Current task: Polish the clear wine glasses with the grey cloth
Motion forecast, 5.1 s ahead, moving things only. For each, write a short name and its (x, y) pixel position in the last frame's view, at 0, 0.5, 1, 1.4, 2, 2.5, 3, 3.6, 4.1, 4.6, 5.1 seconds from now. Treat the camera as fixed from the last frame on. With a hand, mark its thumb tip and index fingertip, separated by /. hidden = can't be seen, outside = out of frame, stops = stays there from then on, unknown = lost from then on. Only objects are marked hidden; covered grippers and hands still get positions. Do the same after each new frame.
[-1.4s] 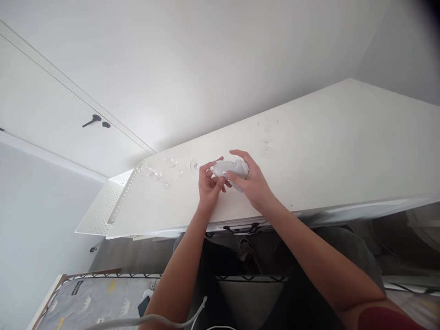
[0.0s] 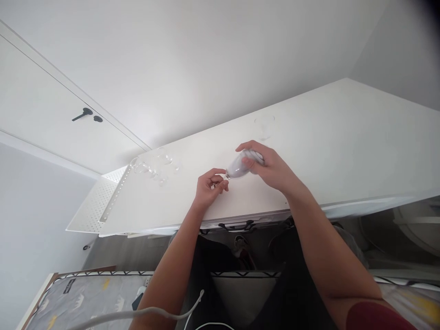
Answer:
grey cloth: (245, 163) (245, 168) (246, 169) (243, 168) (243, 172) (241, 172) (244, 169) (237, 168) (238, 158) (230, 155) (219, 158)
clear wine glass: (232, 171) (234, 174) (233, 176) (232, 175) (232, 177) (230, 176) (232, 175) (227, 173) (226, 166) (214, 158) (208, 160)
left hand: (229, 181)/(228, 175) (230, 181)/(229, 178) (229, 182)/(228, 179) (229, 182)/(228, 181) (228, 183)/(228, 182) (227, 182)/(227, 181) (227, 181)/(228, 179) (226, 180)/(227, 178) (222, 177)/(223, 175) (211, 172)/(209, 169) (207, 173)/(210, 171)
right hand: (244, 160)/(239, 156) (243, 166)/(236, 160) (241, 172)/(235, 159) (244, 167)/(232, 159) (243, 169)/(233, 166) (241, 169)/(233, 168) (241, 166)/(236, 164) (239, 168)/(233, 165) (244, 157)/(236, 150) (238, 152)/(245, 149) (221, 165)/(232, 140)

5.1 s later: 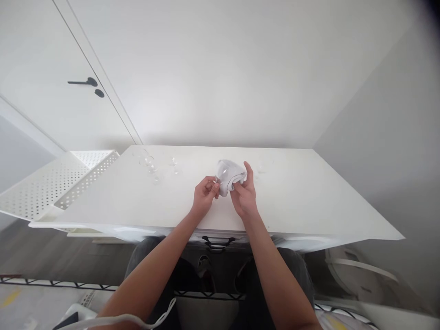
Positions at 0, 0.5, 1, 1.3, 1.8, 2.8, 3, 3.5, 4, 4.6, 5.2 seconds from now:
grey cloth: (231, 176) (240, 183) (238, 184) (242, 182) (236, 183) (243, 185) (241, 186) (229, 186) (216, 193) (219, 191) (246, 180)
clear wine glass: (221, 175) (229, 183) (231, 185) (234, 184) (229, 180) (235, 188) (236, 189) (230, 187) (212, 186) (212, 184) (219, 183)
left hand: (219, 185)/(218, 184) (222, 188)/(221, 191) (225, 192)/(227, 199) (229, 195)/(230, 199) (222, 187)/(224, 196) (229, 196)/(227, 207) (229, 197)/(226, 211) (223, 194)/(223, 176) (209, 178)/(215, 173) (214, 178)/(214, 173) (220, 189)/(210, 174)
right hand: (233, 182)/(243, 166) (245, 179)/(238, 173) (250, 176)/(235, 173) (232, 185)/(236, 177) (246, 179)/(235, 170) (226, 187)/(241, 171) (240, 186)/(231, 179) (219, 187)/(219, 188) (214, 193)/(214, 200) (214, 192)/(218, 195) (247, 181)/(247, 173)

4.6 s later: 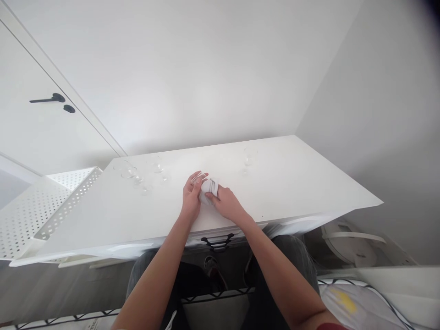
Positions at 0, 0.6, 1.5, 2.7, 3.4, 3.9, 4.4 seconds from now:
grey cloth: (209, 191) (234, 175) (238, 178) (228, 182) (240, 183) (219, 207) (221, 212)
clear wine glass: (201, 185) (207, 182) (214, 186) (207, 186) (213, 186) (208, 187) (209, 186)
left hand: (201, 179)/(202, 173) (209, 189)/(197, 175) (216, 190)/(209, 183) (203, 183)/(201, 183) (212, 186)/(203, 179) stops
right hand: (204, 193)/(209, 195) (235, 176)/(234, 168) (234, 174)/(234, 180) (233, 172)/(227, 179) (237, 181)/(235, 182) (218, 206)/(209, 198) (220, 209)/(216, 206)

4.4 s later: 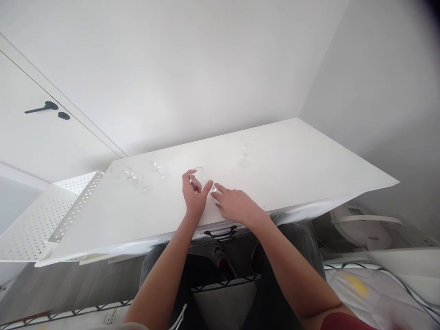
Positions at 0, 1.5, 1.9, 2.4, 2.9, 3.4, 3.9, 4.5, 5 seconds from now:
grey cloth: (220, 206) (235, 191) (236, 198) (213, 191) (214, 177) (211, 175) (207, 183) stops
clear wine glass: (204, 182) (231, 155) stops
clear wine glass: (157, 168) (157, 168) (157, 168) (156, 172) (180, 175) (190, 178) (196, 179) (198, 178) (200, 180)
left hand: (210, 181)/(197, 173) (200, 177)/(202, 184) (179, 180)/(182, 186) (153, 173)/(155, 174) (178, 174)/(176, 170) (197, 180)/(189, 171) (204, 185)/(198, 173) (204, 185)/(198, 172) (209, 189)/(202, 175)
right hand: (219, 203)/(215, 200) (234, 177)/(230, 169) (229, 181)/(226, 172) (217, 170)/(216, 181) (219, 171)/(224, 175) (215, 178)/(224, 182) (209, 187)/(202, 166) (209, 193)/(201, 168) (217, 195)/(208, 165)

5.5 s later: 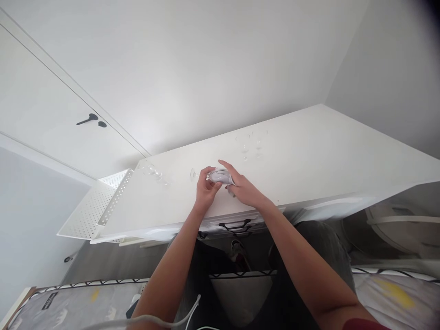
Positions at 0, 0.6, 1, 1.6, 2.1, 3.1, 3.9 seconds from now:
grey cloth: (221, 178) (227, 177) (226, 177) (227, 175) (247, 162) (244, 165) (225, 176)
clear wine glass: (212, 176) (212, 175) (211, 176) (214, 177) (228, 163) (215, 165) (223, 173)
left hand: (221, 182)/(215, 170) (219, 182)/(213, 170) (219, 182)/(212, 170) (221, 183)/(216, 169) (204, 175)/(209, 174) (215, 178)/(216, 187) unknown
right hand: (232, 187)/(221, 160) (233, 182)/(225, 160) (232, 183)/(223, 162) (228, 178)/(227, 165) (239, 165)/(245, 157) (252, 154)/(252, 164) (225, 177)/(225, 165)

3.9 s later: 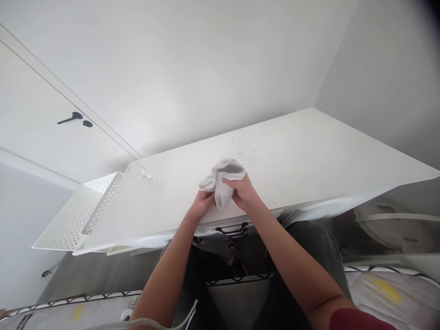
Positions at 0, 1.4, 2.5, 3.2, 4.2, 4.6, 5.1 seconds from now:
grey cloth: (223, 181) (213, 199) (234, 171) (235, 178) (222, 198) (235, 190) (257, 182)
clear wine glass: (221, 178) (210, 181) (209, 170) (210, 171) (214, 172) (231, 166) (257, 156)
right hand: (223, 182)/(222, 169) (208, 194)/(208, 195) (229, 164)/(230, 164) (231, 166)/(233, 176) (230, 198)/(223, 196) (245, 194)/(238, 192) (271, 187)/(263, 188)

